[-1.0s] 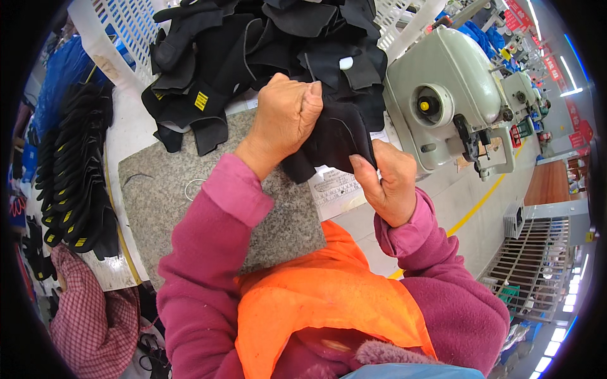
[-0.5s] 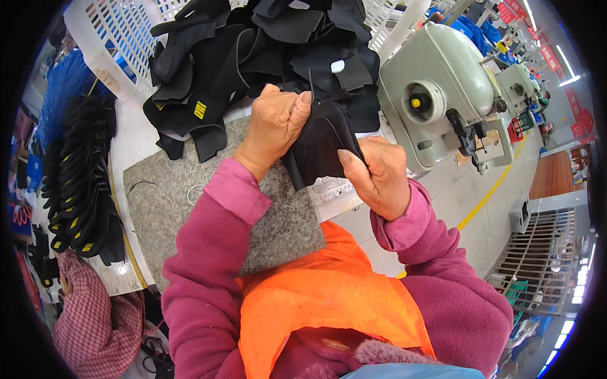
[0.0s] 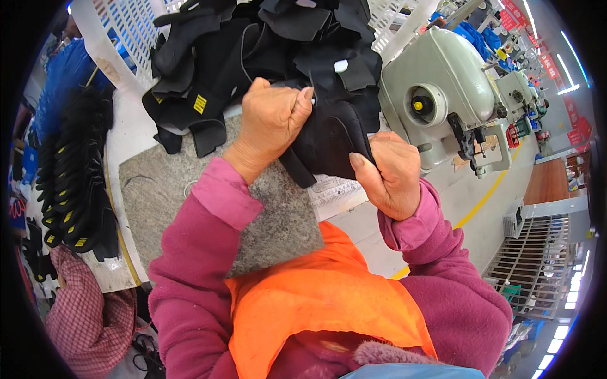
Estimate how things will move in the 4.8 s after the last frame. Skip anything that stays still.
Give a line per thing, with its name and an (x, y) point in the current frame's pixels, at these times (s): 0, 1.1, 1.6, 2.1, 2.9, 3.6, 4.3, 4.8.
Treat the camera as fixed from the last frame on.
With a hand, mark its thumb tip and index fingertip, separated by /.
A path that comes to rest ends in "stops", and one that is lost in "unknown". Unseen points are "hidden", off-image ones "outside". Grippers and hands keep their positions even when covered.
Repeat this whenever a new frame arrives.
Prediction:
black fabric shoe tongue piece: (330, 140) (327, 146) (322, 145) (321, 144) (316, 145) (321, 154) (331, 158) (325, 159)
left hand: (311, 92)/(291, 115) (306, 112)/(305, 126) (302, 112)/(297, 122) (301, 111)/(296, 122) (298, 111)/(294, 126) (286, 71)/(306, 73) (344, 73)/(329, 103) (353, 80)/(338, 104)
right hand: (348, 156)/(367, 168) (359, 175)/(366, 150) (354, 176)/(357, 158) (336, 190)/(356, 175) (333, 170)/(347, 176) (337, 172)/(353, 177) (342, 172)/(358, 178) (336, 170)/(351, 178)

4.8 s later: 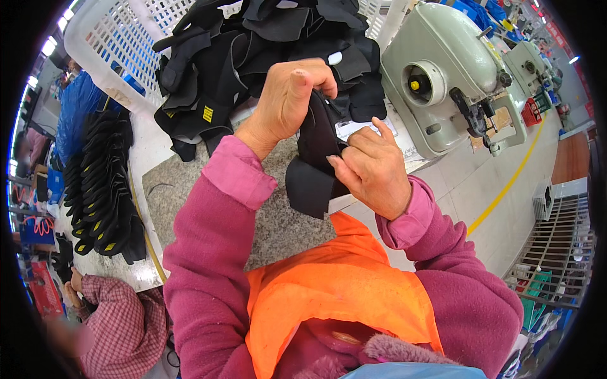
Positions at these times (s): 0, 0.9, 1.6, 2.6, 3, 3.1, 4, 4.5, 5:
black fabric shoe tongue piece: (316, 150) (323, 117) (199, 287) (225, 252) (241, 261) (245, 255) (273, 221) (273, 226) (255, 231)
left hand: (312, 71)/(323, 95) (287, 77)/(288, 60) (167, 272)/(159, 272) (196, 253)/(208, 239) (222, 249)/(220, 252) (229, 252)/(227, 250) (275, 240)/(272, 233) (273, 221)/(266, 206) (272, 230)/(270, 210)
right hand: (334, 160)/(349, 166) (361, 128)/(377, 120) (270, 217)/(264, 208) (211, 189)/(213, 190) (180, 227)/(178, 213) (181, 227)/(182, 211) (220, 187)/(221, 172) (222, 191)/(219, 177) (214, 191)/(214, 180)

